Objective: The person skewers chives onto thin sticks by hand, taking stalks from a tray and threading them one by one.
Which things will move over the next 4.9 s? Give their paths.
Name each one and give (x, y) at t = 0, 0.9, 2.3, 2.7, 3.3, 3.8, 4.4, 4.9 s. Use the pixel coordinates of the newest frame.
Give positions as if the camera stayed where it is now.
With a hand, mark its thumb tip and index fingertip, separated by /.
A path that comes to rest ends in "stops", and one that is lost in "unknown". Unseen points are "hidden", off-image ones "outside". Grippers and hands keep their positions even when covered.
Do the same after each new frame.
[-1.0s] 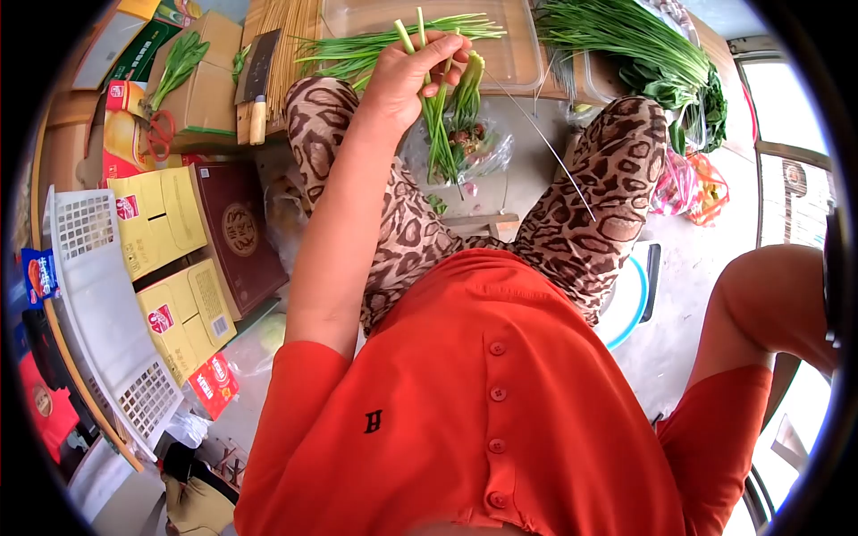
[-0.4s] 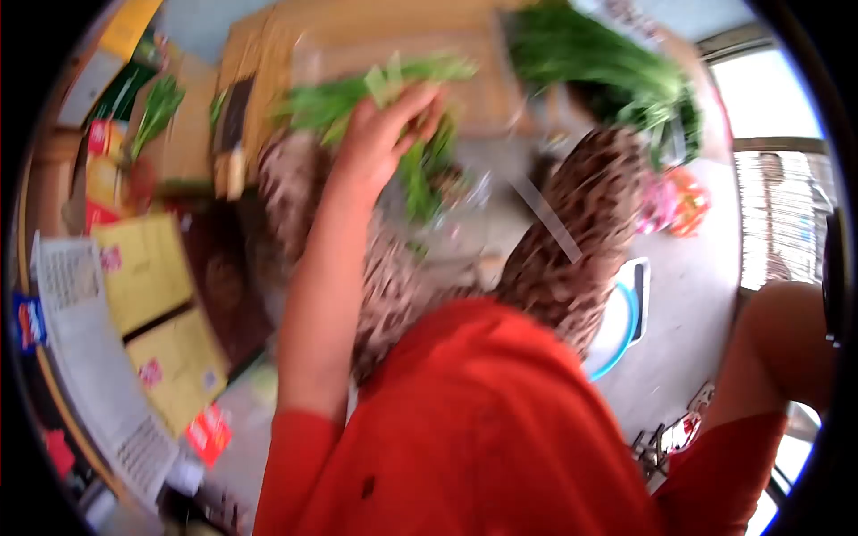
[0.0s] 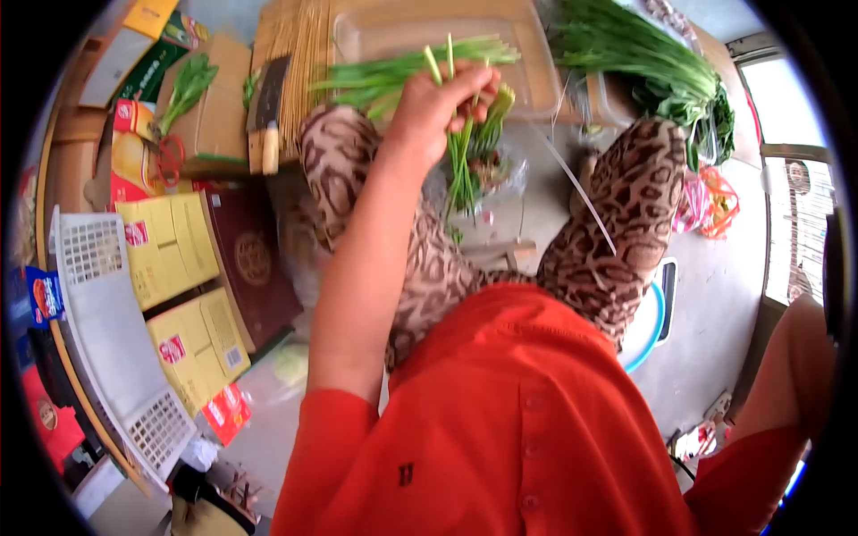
thin metal skewer with threaded chives: (544, 139) (539, 132) (538, 121) (536, 124) (537, 124) (537, 124) (539, 128) hidden
left hand: (483, 73)/(492, 81) (484, 71)/(490, 80) (475, 67)/(483, 66) stops
right hand: (462, 166)/(451, 141) (444, 142)/(436, 119) (560, 150)/(548, 137) (559, 155)/(545, 140) (559, 151)/(544, 140) (559, 149)/(542, 139) (564, 154)/(547, 142) unknown

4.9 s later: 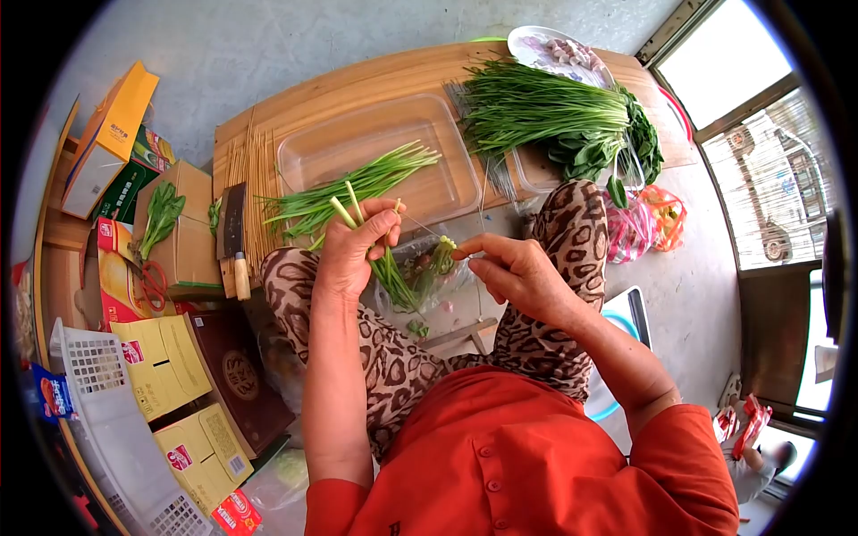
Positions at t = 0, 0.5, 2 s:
left hand: (393, 214)/(397, 208) (390, 212)/(388, 207) (377, 195)/(390, 193)

